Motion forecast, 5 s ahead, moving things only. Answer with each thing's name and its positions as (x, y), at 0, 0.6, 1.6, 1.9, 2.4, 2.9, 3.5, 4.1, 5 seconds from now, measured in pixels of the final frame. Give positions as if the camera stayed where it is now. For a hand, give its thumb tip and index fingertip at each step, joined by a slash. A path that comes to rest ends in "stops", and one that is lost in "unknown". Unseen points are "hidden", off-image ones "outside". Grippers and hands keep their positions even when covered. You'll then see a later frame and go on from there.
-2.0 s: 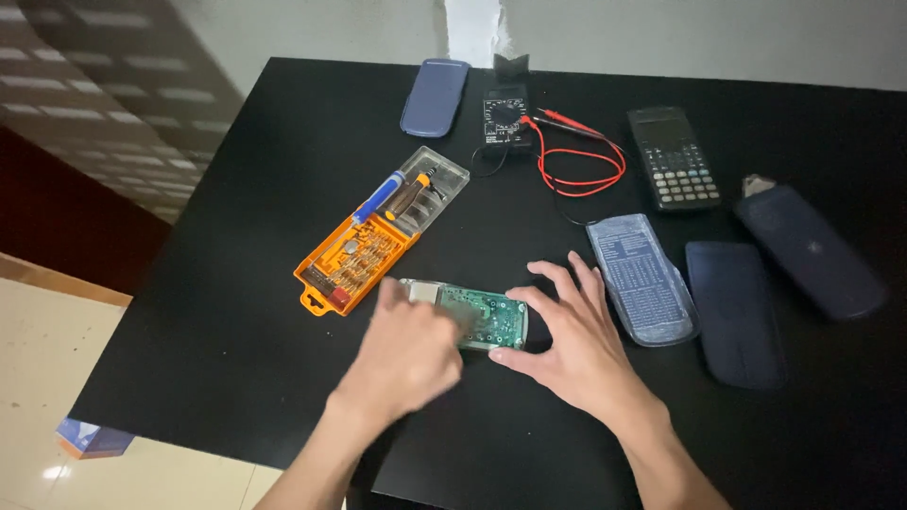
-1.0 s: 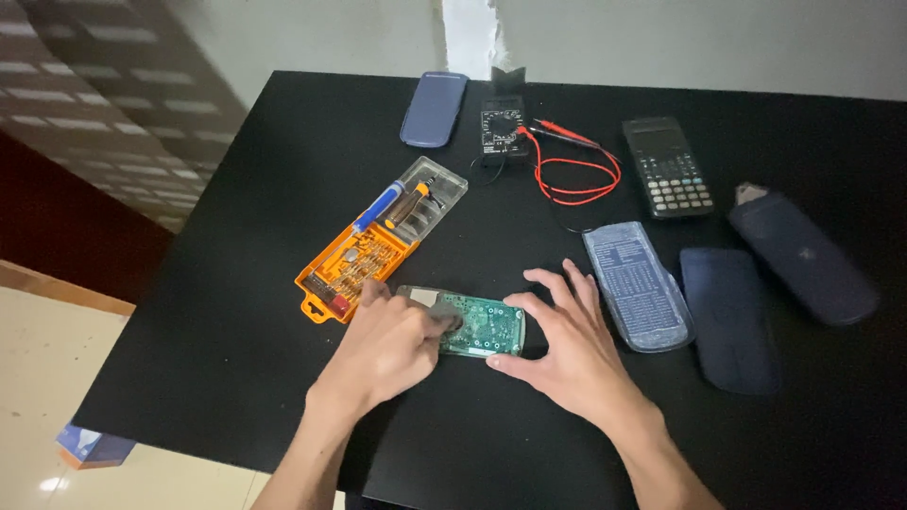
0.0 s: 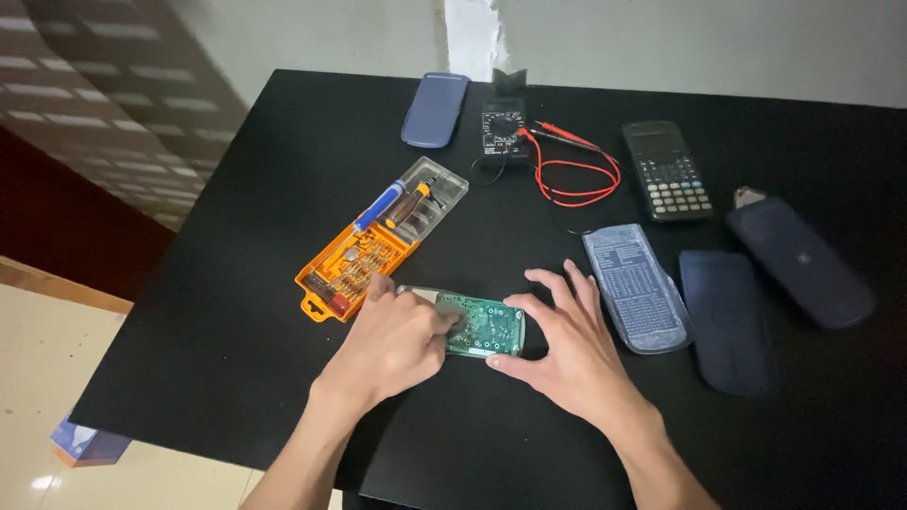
grey cloth: (446, 315) (441, 330) (446, 322) (453, 315) (450, 308) (449, 307) (450, 308) (444, 323) (440, 333)
left hand: (435, 331)/(442, 340) (428, 351)/(412, 366) (429, 342)/(430, 356) (448, 338)/(433, 351) (445, 329)/(437, 338) (437, 331)/(425, 343) (437, 331)/(438, 342) (435, 346)/(452, 344) (422, 349)/(430, 359)

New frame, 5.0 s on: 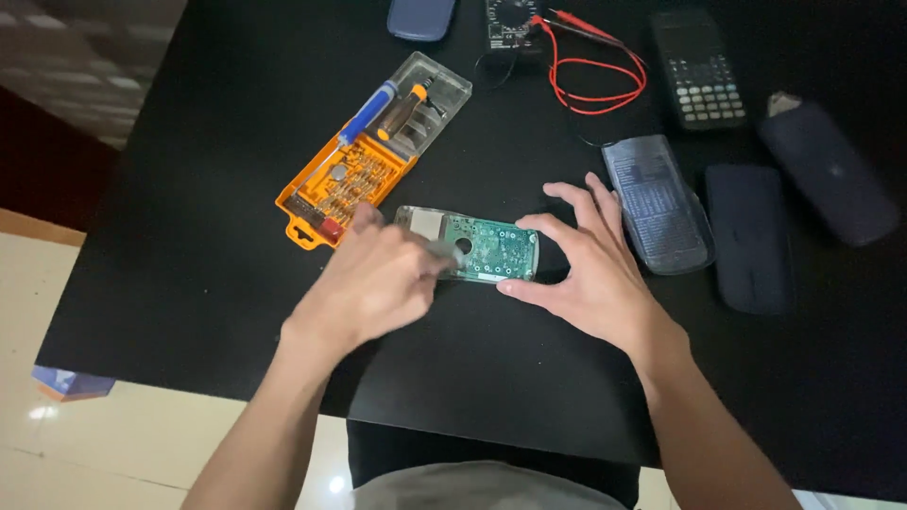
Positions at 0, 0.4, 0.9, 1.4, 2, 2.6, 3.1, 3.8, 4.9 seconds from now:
opened calculator with green circuit board: (466, 245) (465, 243) (466, 242) (467, 240) (465, 243) (475, 247) (456, 257) (456, 257) (503, 255)
grey cloth: (444, 256) (440, 247) (445, 249) (461, 261) (430, 269) (312, 246) (401, 314) (363, 310) (464, 265)
left hand: (425, 274)/(433, 285) (424, 262)/(407, 286) (433, 258)/(442, 271) (451, 273)/(450, 278) (427, 292)/(403, 307) (324, 265)/(342, 247) (414, 350)/(434, 369) (354, 314)/(359, 270) (476, 284)/(457, 288)
right hand: (508, 290)/(518, 231) (509, 290)/(517, 228) (508, 287)/(516, 227) (509, 286)/(516, 225) (509, 285)/(517, 226) (516, 315)/(547, 263) (477, 307)/(468, 251) (389, 351)/(380, 326) (516, 300)/(500, 187)

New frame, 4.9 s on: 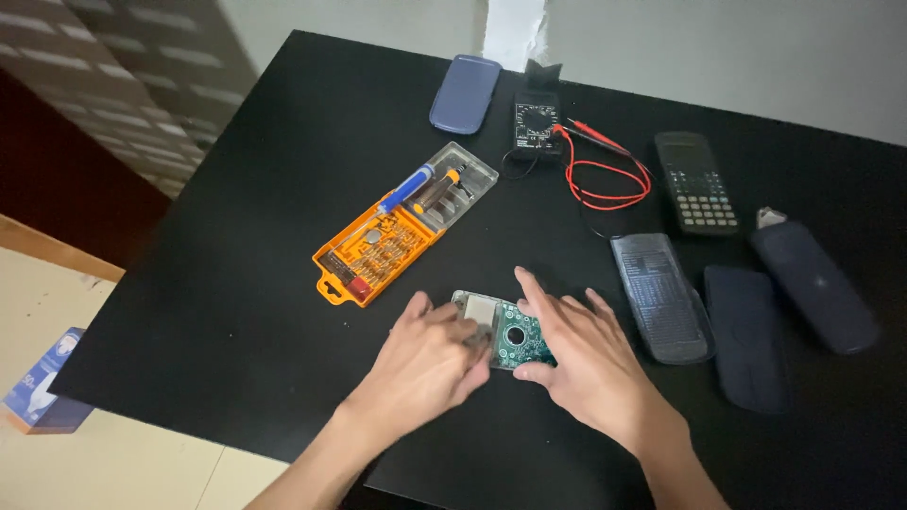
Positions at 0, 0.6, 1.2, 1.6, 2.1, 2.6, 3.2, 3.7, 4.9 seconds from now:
grey cloth: (478, 340) (478, 348) (468, 331) (462, 340) (461, 331) (476, 305) (481, 313) (493, 296) (351, 316)
left hand: (488, 361)/(468, 362) (489, 371)/(467, 364) (480, 335)/(460, 350) (479, 355)/(454, 356) (483, 343)/(458, 350) (482, 319)/(467, 339) (479, 327)/(470, 350) (503, 306)/(483, 326) (373, 346)/(370, 324)
right hand: (523, 379)/(517, 272) (523, 380)/(519, 280) (523, 379)/(519, 283) (523, 380)/(519, 285) (522, 379)/(518, 282) (522, 379)/(516, 282) (523, 378)/(516, 284) (521, 378)/(515, 287) (505, 370)/(535, 291)

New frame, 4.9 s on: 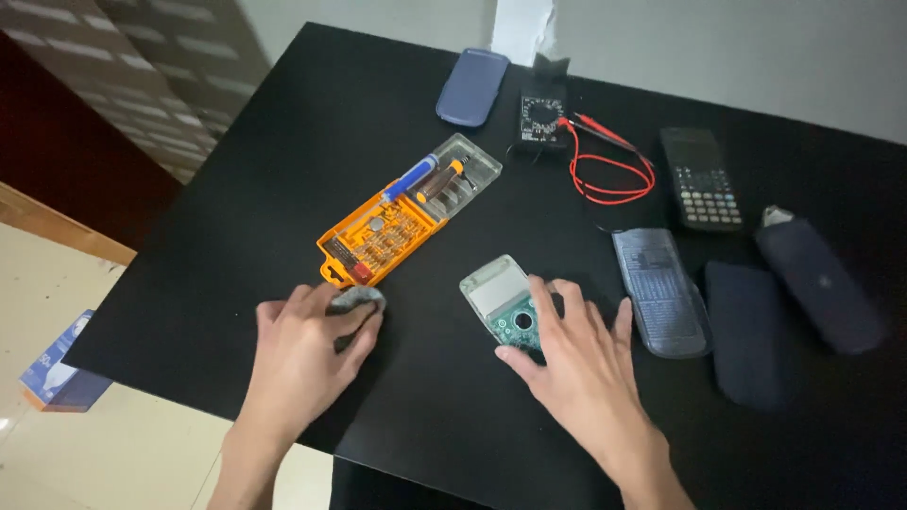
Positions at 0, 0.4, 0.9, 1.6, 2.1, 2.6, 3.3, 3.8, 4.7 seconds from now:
grey cloth: (354, 300) (306, 317) stops
left hand: (374, 330)/(372, 309) (405, 291)/(385, 294) (459, 302)/(449, 304) (507, 282)/(502, 285) (482, 280)/(477, 268) (482, 293)/(477, 277) (483, 298)/(474, 283) (478, 271)/(479, 272) (480, 284)/(479, 276)
right hand: (503, 358)/(535, 282) (541, 315)/(542, 277) (544, 291)/(539, 248) (537, 280)/(537, 269) (521, 282)/(523, 278) (515, 277)/(515, 273) (509, 278)/(511, 273) (508, 281)/(512, 274) (513, 286)/(517, 275)

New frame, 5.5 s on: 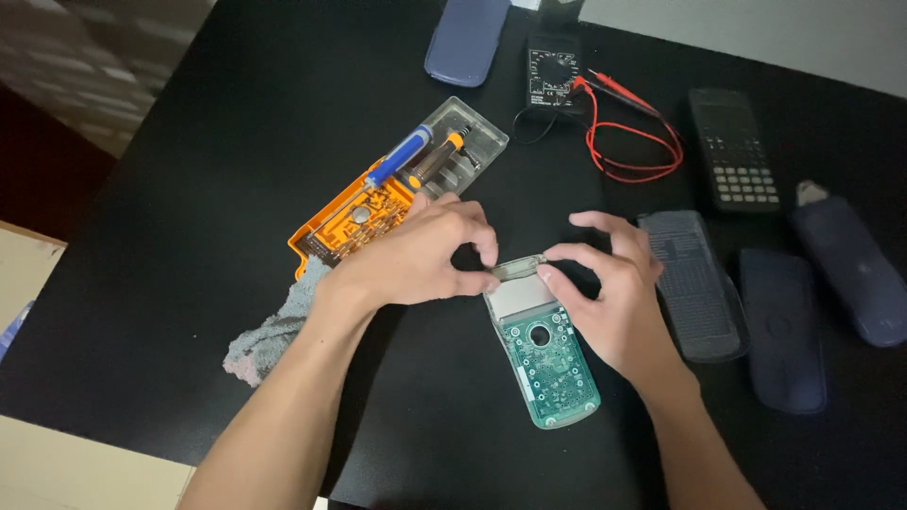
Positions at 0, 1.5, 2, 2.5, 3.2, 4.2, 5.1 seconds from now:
grey cloth: (274, 333) (274, 333) (274, 333) (274, 333) (274, 333) (452, 385) (442, 308)
left hand: (497, 288)/(485, 279) (520, 283)/(509, 272) (517, 278)/(524, 291) (522, 282)/(532, 292) (480, 213)/(500, 209) (468, 370)/(473, 360) (482, 298)/(483, 285)
right hand: (547, 278)/(547, 260) (550, 280)/(542, 268) (554, 274)/(547, 264) (555, 276)/(546, 265) (543, 270)/(536, 243) (476, 397)/(483, 349) (490, 332)/(573, 252)

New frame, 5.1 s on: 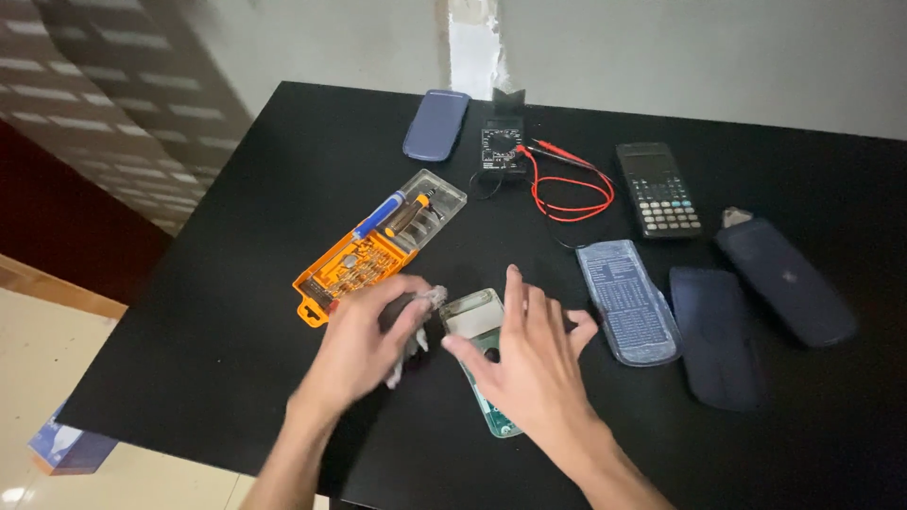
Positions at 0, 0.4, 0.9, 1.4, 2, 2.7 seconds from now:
opened calculator with green circuit board: (489, 361) (503, 351) stops
grey cloth: (412, 326) (456, 294) hidden hidden hidden hidden
left hand: (428, 304)/(432, 297) (462, 307)/(465, 301) (465, 318)/(453, 303) (466, 309)/(456, 308) (471, 311)/(463, 284) (466, 317)/(464, 285)
right hand: (448, 340)/(513, 272) (470, 369)/(504, 273) (477, 365)/(510, 269) stops

